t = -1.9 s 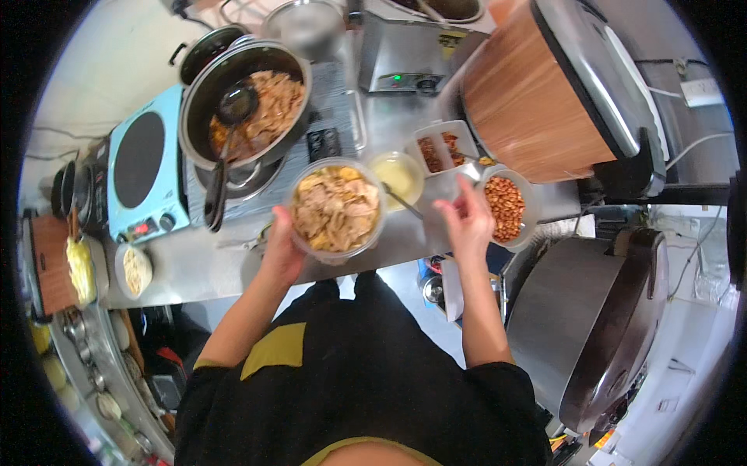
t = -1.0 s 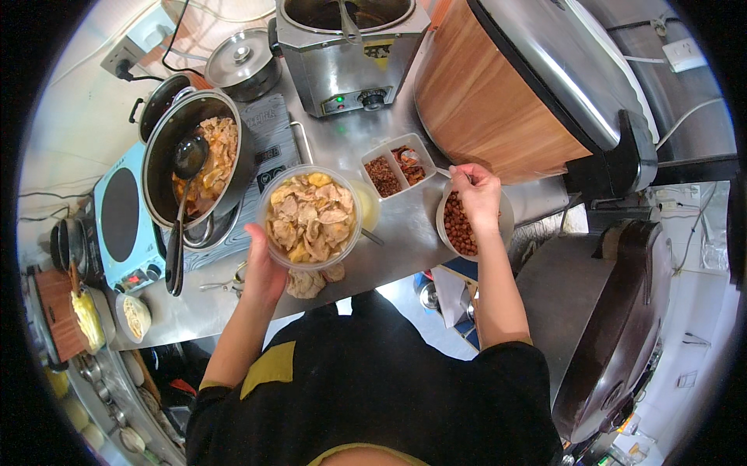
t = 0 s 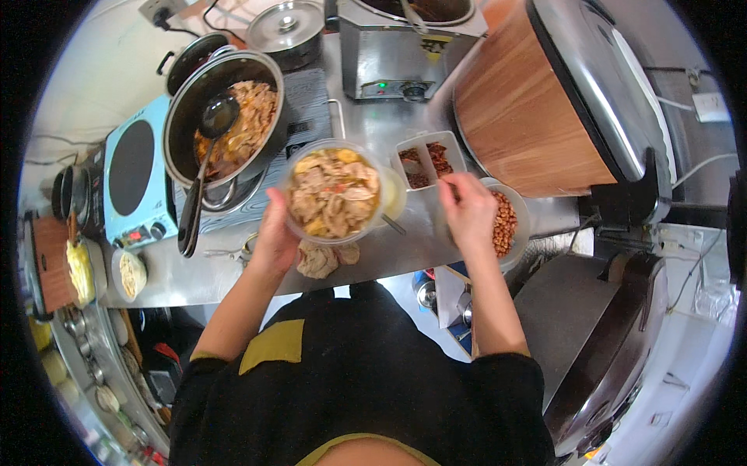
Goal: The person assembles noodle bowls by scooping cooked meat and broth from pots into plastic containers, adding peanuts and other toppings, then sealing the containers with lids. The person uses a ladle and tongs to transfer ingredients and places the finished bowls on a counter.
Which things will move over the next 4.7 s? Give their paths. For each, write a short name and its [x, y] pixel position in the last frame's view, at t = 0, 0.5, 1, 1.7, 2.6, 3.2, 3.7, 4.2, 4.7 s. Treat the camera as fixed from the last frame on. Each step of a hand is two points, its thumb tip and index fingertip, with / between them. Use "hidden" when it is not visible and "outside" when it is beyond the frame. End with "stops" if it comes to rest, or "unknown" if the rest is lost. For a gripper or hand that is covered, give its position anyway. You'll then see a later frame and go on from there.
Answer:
clear plastic bowl of meat and noodles: [334, 192] [334, 192] [335, 193] [358, 194] [336, 150] [349, 82] [343, 77] [342, 93] [285, 193]
all-steel ladle: [413, 15] [413, 15] [413, 15] [413, 15] [436, 3] [452, 19] [447, 37] outside [416, 21]
right hand: [446, 183]/[450, 182] [436, 180]/[439, 180] [474, 182]/[473, 184] [475, 189]/[474, 191] outside [591, 17]/[555, 18] [587, 49]/[550, 45] [548, 6]/[526, 3] [441, 36]/[439, 19]

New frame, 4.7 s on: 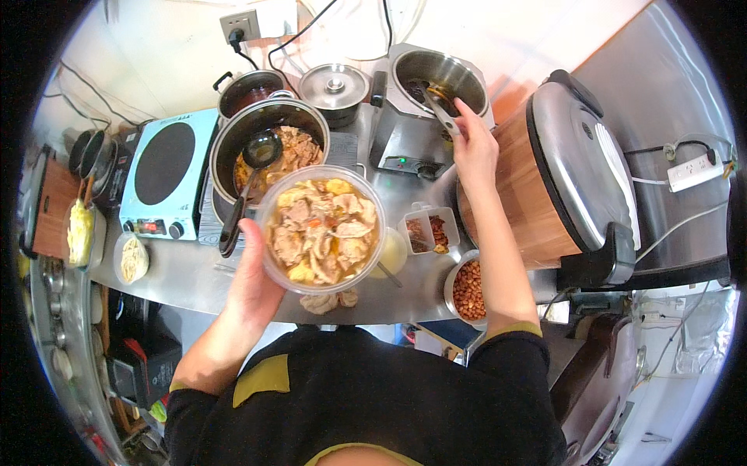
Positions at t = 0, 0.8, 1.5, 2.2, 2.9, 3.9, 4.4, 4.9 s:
clear plastic bowl of meat and noodles: [321, 230] [150, 350] [100, 393] [96, 395] [87, 391] [89, 390] [83, 390] [90, 395]
left hand: [239, 219]/[293, 208] [129, 382]/[142, 351] [106, 415]/[104, 399] [98, 408]/[102, 402] [92, 404]/[92, 398] [93, 402]/[92, 401] [85, 390]/[82, 394] [94, 406]/[96, 404]
right hand: [457, 128]/[458, 113] [204, 354]/[196, 351] [81, 331]/[81, 333] unknown

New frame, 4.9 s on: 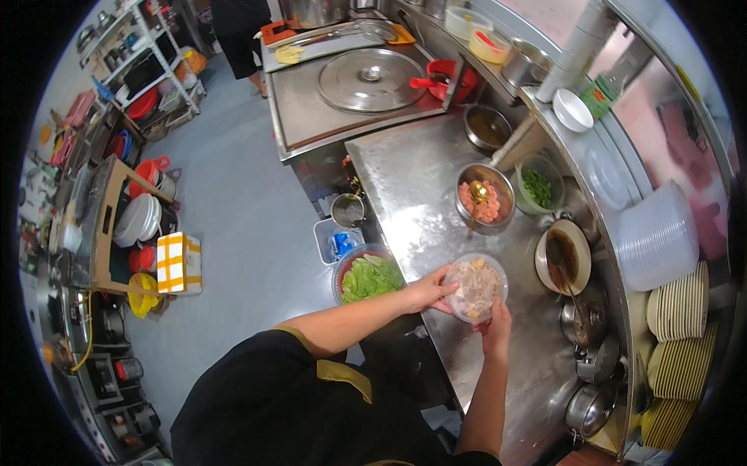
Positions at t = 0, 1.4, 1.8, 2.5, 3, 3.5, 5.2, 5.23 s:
left hand: [457, 283]/[459, 266] [364, 255]/[365, 246] outside outside outside outside outside outside
right hand: [498, 297]/[486, 297] outside outside unknown

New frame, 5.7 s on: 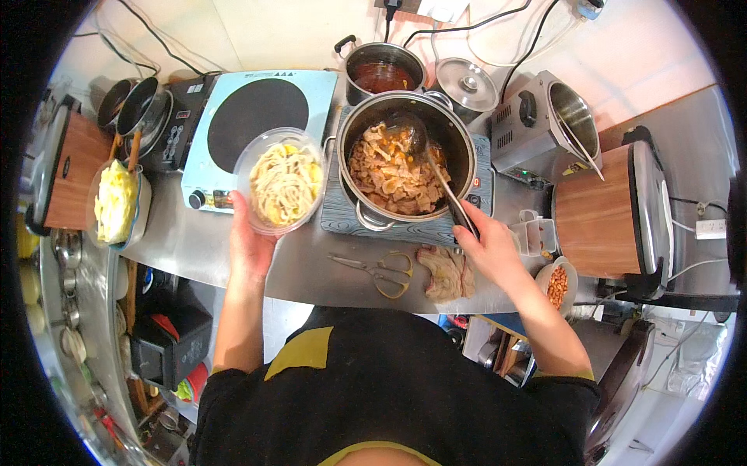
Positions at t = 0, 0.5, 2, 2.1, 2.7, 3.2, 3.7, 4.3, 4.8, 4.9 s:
clear plastic bowl of noodles: [281, 181] [294, 169] [311, 137] [299, 137] [256, 180] [316, 162] [287, 159] [253, 194] [259, 197] [260, 196]
black-handled ladle: [439, 177] [432, 199] [463, 172] [456, 172] [440, 182] [460, 188] [454, 166] [423, 186] [430, 188] [435, 184]
left hand: [230, 193]/[269, 181] [236, 177]/[278, 164] [253, 133]/[297, 126] [240, 141]/[287, 130] [207, 184]/[257, 163] [266, 144]/[309, 142] [226, 161]/[276, 146] [201, 195]/[250, 176] stops
right hand: [459, 231]/[463, 203] [474, 234]/[458, 225] [495, 243]/[499, 206] [477, 231]/[483, 201] [494, 219]/[476, 209] [545, 276]/[522, 238] [480, 228]/[482, 198] [478, 212]/[460, 213] [475, 221]/[460, 210] [485, 220]/[468, 209]

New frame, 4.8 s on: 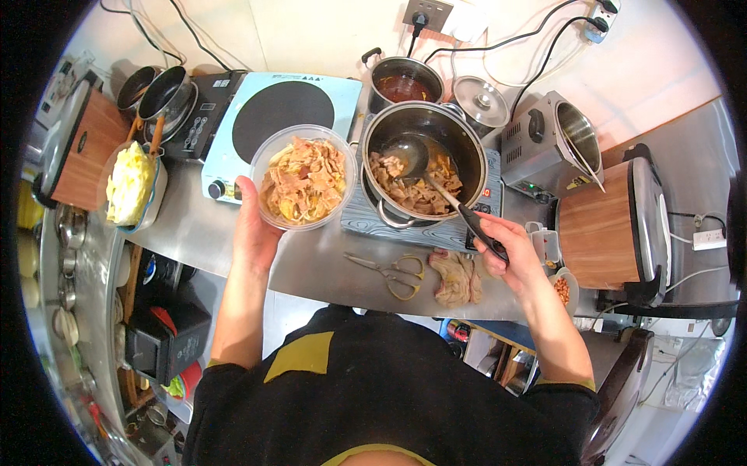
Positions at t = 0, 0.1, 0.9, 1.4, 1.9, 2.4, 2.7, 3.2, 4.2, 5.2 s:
clear plastic bowl of noodles: [303, 178] [304, 178] [394, 165] [320, 155] [301, 180] [354, 163] [362, 152] [319, 131] [332, 112] [323, 126]
black-handled ladle: [446, 193] [451, 189] [483, 182] [466, 185] [450, 189] [461, 185] [447, 192] [446, 88] [445, 84] [402, 117]
left hand: [235, 178]/[281, 169] [237, 178]/[283, 169] [334, 140]/[371, 148] [254, 150]/[297, 147] [236, 177]/[279, 172] [292, 151]/[332, 150] [300, 141]/[337, 141] [260, 131]/[297, 125] [291, 114]/[313, 113] [266, 125]/[303, 125]
right hand: [487, 222]/[472, 214] [495, 222]/[480, 213] [526, 283]/[533, 235] [487, 234]/[491, 207] [496, 214]/[479, 209] [541, 265]/[519, 233] [510, 300]/[511, 252] [470, 112]/[467, 97] [501, 92]/[482, 96] [473, 182]/[463, 143]

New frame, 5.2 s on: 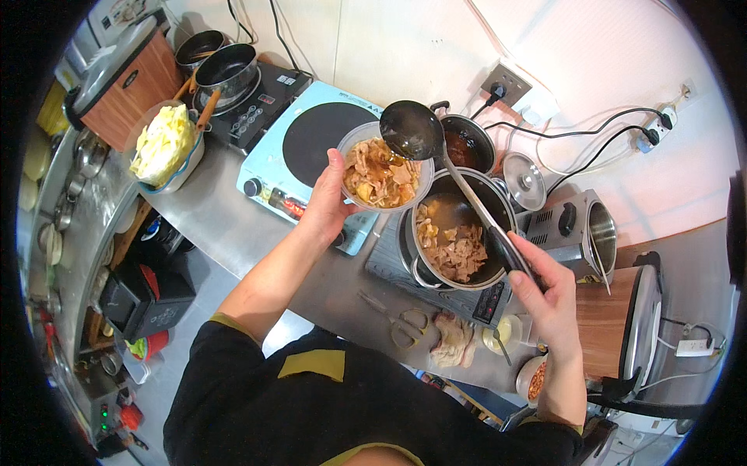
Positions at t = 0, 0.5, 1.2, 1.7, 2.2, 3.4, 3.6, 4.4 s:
clear plastic bowl of noodles: [383, 169] [370, 172] [363, 174] [374, 173] [365, 181] [338, 274] [344, 270] [353, 262]
black-handled ladle: [469, 196] [502, 179] [496, 166] [489, 183] [439, 233] [488, 260] [492, 272] [486, 276]
large steel pot of meat: [461, 228] [461, 228] [461, 228] [461, 228] [461, 228] [466, 234] [466, 249] [464, 240]
left hand: [331, 149]/[362, 158] [317, 159]/[346, 162] [313, 160]/[345, 164] [323, 156]/[350, 163] [318, 161]/[348, 166] [275, 287]/[310, 260] [284, 276]/[317, 256] [296, 258]/[328, 246]
right hand: [513, 275]/[514, 236] [544, 234]/[534, 215] [518, 180]/[511, 179] [559, 227]/[532, 218] [510, 293]/[488, 273] [525, 282]/[511, 275] [545, 309]/[527, 296] [513, 319]/[504, 305]

